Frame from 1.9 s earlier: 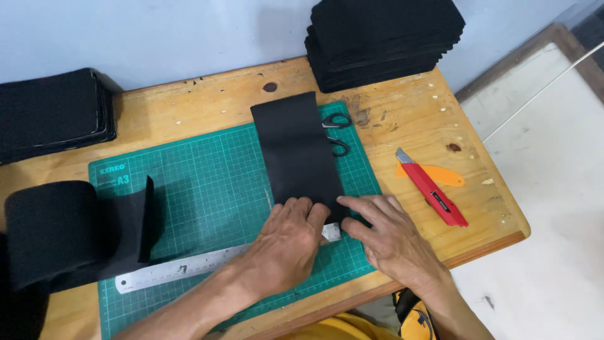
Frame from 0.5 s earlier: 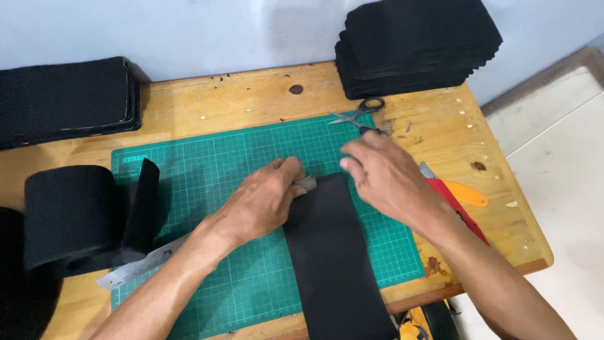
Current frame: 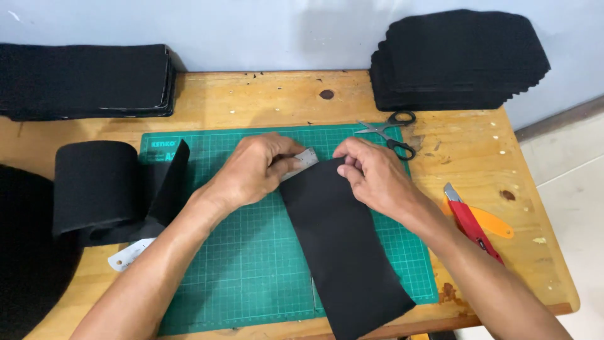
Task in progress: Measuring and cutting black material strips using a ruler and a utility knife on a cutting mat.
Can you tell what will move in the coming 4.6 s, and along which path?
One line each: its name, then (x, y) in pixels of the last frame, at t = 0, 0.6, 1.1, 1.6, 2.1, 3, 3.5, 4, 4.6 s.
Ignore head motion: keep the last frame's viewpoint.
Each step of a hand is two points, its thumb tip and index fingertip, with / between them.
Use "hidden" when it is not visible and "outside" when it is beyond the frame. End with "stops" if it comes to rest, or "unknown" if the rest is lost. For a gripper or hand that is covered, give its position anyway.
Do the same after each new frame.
black material strip: (344, 246) (341, 245) (315, 249) (315, 248) (313, 245) (312, 249) (315, 242) (352, 257) (376, 249)
steel ruler: (217, 208) (204, 221) (182, 228) (182, 227) (187, 222) (192, 215) (195, 208) (267, 201) (275, 181)
left hand: (301, 161)/(306, 155) (277, 193)/(287, 184) (247, 193)/(259, 192) (243, 192)/(261, 187) (243, 186)/(265, 181) (238, 192)/(243, 186) (235, 184)/(250, 172) (311, 187)/(328, 182) (319, 176)/(333, 177)
right hand: (341, 170)/(336, 159) (329, 172)/(321, 162) (313, 180)/(300, 169) (301, 173)/(291, 162) (301, 171)/(291, 163) (302, 174)/(302, 163) (310, 169)/(313, 160) (370, 188)/(369, 181) (386, 189)/(381, 170)

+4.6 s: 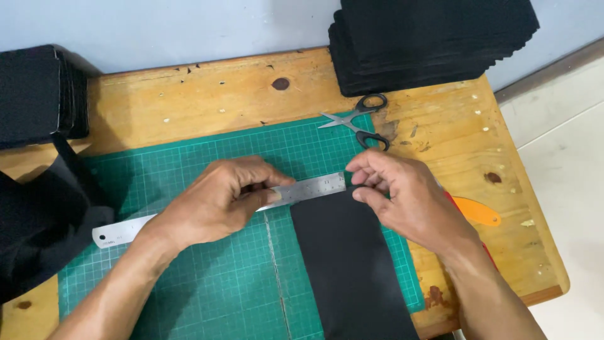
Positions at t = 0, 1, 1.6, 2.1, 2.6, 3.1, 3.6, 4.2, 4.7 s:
left hand: (276, 193)/(293, 192) (276, 205)/(291, 189) (275, 203)/(289, 188) (273, 197)/(289, 186) (272, 194)/(295, 182) stops
right hand: (358, 195)/(350, 174) (353, 188)/(349, 178) (352, 184)/(345, 178) (350, 181)/(342, 176) (355, 181)/(344, 166) stops

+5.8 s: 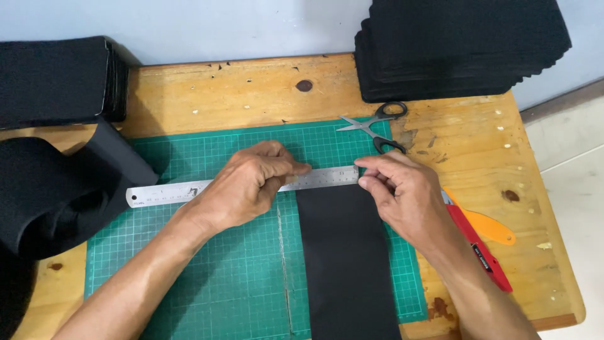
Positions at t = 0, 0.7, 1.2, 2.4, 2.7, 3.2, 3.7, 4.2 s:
left hand: (284, 177)/(310, 174) (280, 174)/(310, 172) (283, 174)/(309, 173) (280, 173)/(309, 172) (279, 174)/(310, 172) (279, 173)/(308, 173) (285, 173)/(306, 174) (306, 194)/(325, 199)
right hand: (362, 177)/(354, 163) (364, 178)/(354, 163) (366, 177)/(354, 161) (356, 182)/(350, 179) (355, 181)/(348, 181) (359, 179)/(352, 185) (358, 181)/(356, 190) (359, 183)/(359, 189)

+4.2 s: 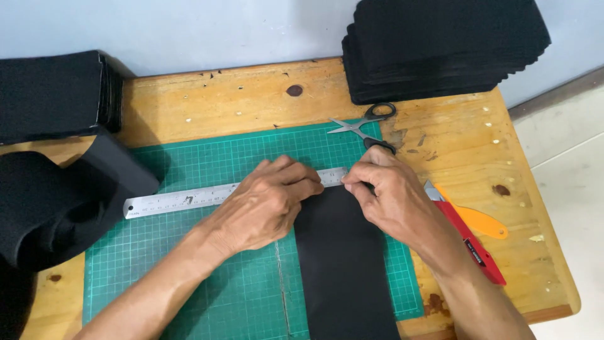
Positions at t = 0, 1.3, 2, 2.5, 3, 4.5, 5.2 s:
red utility knife: (466, 236) (464, 225) (447, 183) (482, 178) (519, 177) (365, 116) (363, 116)
left hand: (298, 196)/(317, 201) (318, 198)/(324, 191) (328, 210)/(332, 193) (328, 209)/(332, 192) (329, 206)/(331, 197) (330, 207)/(345, 189) (327, 207)/(345, 187)
right hand: (350, 184)/(349, 189) (462, 241)/(484, 216) (454, 200)/(430, 177) (466, 189)/(476, 131) (490, 179)/(461, 160) (348, 138)/(362, 74) (350, 139)/(358, 77)

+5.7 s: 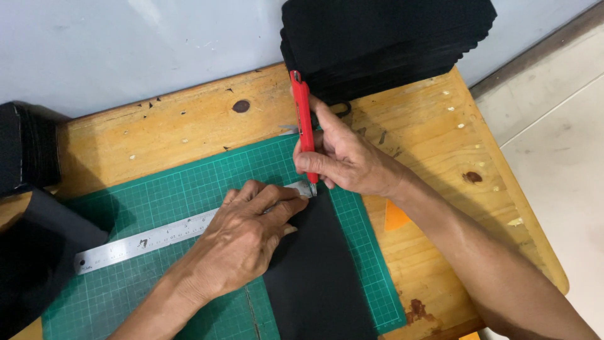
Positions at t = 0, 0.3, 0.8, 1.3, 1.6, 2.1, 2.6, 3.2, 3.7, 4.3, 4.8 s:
right hand: (295, 158)/(295, 89) (294, 161)/(292, 91) (295, 159)/(293, 87) (295, 161)/(292, 91) (295, 160)/(293, 91) (296, 169)/(289, 98) (297, 171)/(292, 140) (296, 172)/(290, 143) (296, 161)/(291, 134) (299, 168)/(291, 140) (299, 169)/(292, 143)

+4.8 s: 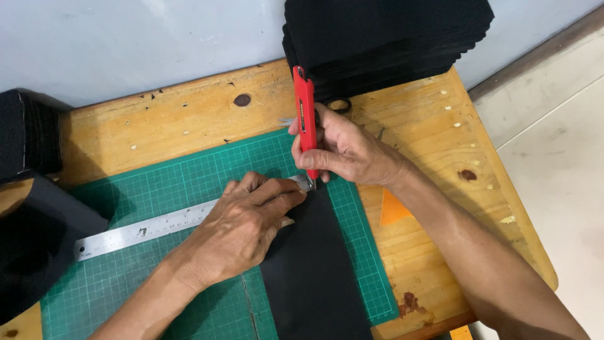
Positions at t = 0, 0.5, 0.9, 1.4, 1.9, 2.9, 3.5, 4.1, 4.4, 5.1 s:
red utility knife: (307, 126) (305, 126) (299, 127) (295, 128) (300, 125) (305, 129) (305, 127) (298, 127) (297, 126) (354, 160)
right hand: (298, 160)/(291, 135) (297, 162)/(291, 135) (293, 164)/(286, 135) (290, 170)/(281, 136) (292, 166)/(289, 136) (298, 167)/(291, 141) (297, 165)/(291, 139) (293, 168)/(286, 138) (291, 167)/(286, 138) (356, 197)/(368, 153)

